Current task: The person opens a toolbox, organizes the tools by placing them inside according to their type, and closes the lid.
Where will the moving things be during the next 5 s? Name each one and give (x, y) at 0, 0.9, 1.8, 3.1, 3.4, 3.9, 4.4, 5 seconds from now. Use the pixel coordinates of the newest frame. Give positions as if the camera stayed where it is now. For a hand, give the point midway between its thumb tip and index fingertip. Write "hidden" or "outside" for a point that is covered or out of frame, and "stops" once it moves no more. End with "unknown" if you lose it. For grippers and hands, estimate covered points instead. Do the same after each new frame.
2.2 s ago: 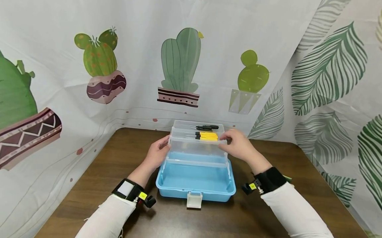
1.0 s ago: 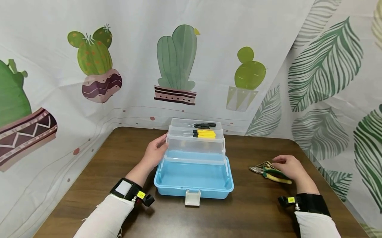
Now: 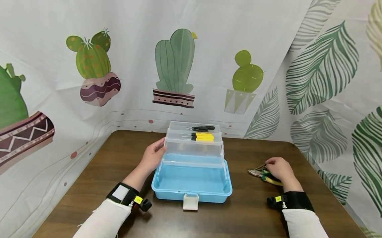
brass hex key: (261, 167) (259, 167) (260, 166) (265, 161) (266, 156) (259, 144) (235, 136) (208, 142)
right hand: (264, 164) (262, 164) (264, 165) (268, 164) (269, 159) (262, 148) (239, 140) (214, 144)

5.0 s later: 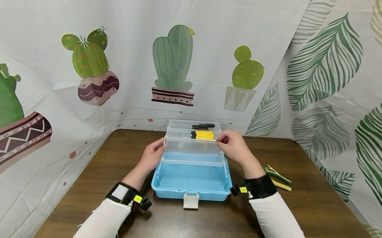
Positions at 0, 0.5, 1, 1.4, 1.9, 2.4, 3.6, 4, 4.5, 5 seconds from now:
brass hex key: (208, 140) (208, 152) (208, 155) (209, 158) stops
right hand: (214, 143) (211, 151) (212, 154) (210, 158) (209, 158) (207, 157) (248, 146) (265, 158) (268, 167) (268, 166)

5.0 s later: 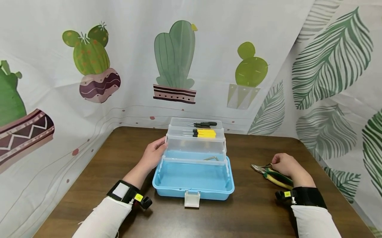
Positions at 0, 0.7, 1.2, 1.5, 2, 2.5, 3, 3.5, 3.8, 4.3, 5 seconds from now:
brass hex key: (270, 165) (271, 164) (270, 162) (271, 160) (269, 151) (254, 134) (234, 129) (214, 136) (207, 143) (205, 150) (205, 153)
right hand: (271, 166) (272, 167) (272, 166) (272, 165) (270, 154) (255, 137) (234, 131) (214, 138) (208, 144) (205, 150) (206, 152)

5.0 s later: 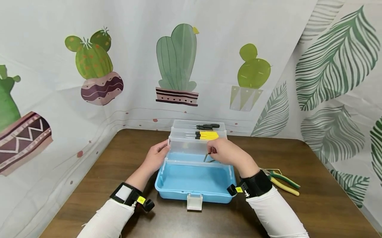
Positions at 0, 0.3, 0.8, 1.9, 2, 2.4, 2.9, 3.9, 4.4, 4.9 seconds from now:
right hand: (208, 154) (208, 154) (209, 156) (208, 160) (210, 160) (228, 155) (258, 150) (274, 166) stops

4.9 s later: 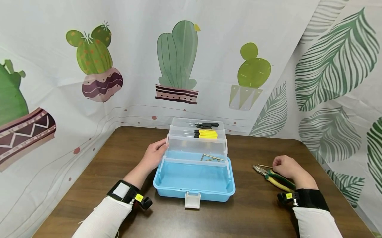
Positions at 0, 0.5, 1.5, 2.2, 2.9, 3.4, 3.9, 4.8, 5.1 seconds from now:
brass hex key: (267, 167) (267, 167) (271, 167) (271, 166) (269, 161) (269, 156) (270, 152) (270, 144) (265, 141)
right hand: (271, 168) (271, 168) (274, 167) (275, 165) (273, 161) (273, 157) (274, 153) (273, 149) (267, 145)

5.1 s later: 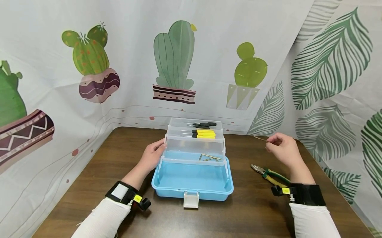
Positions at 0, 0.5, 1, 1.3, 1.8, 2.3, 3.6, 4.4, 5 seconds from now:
brass hex key: (262, 139) (246, 132) (235, 128) (224, 129) (211, 133) (206, 144) (206, 156) stops
right hand: (264, 144) (248, 136) (237, 132) (227, 131) (215, 136) (210, 146) (210, 155) stops

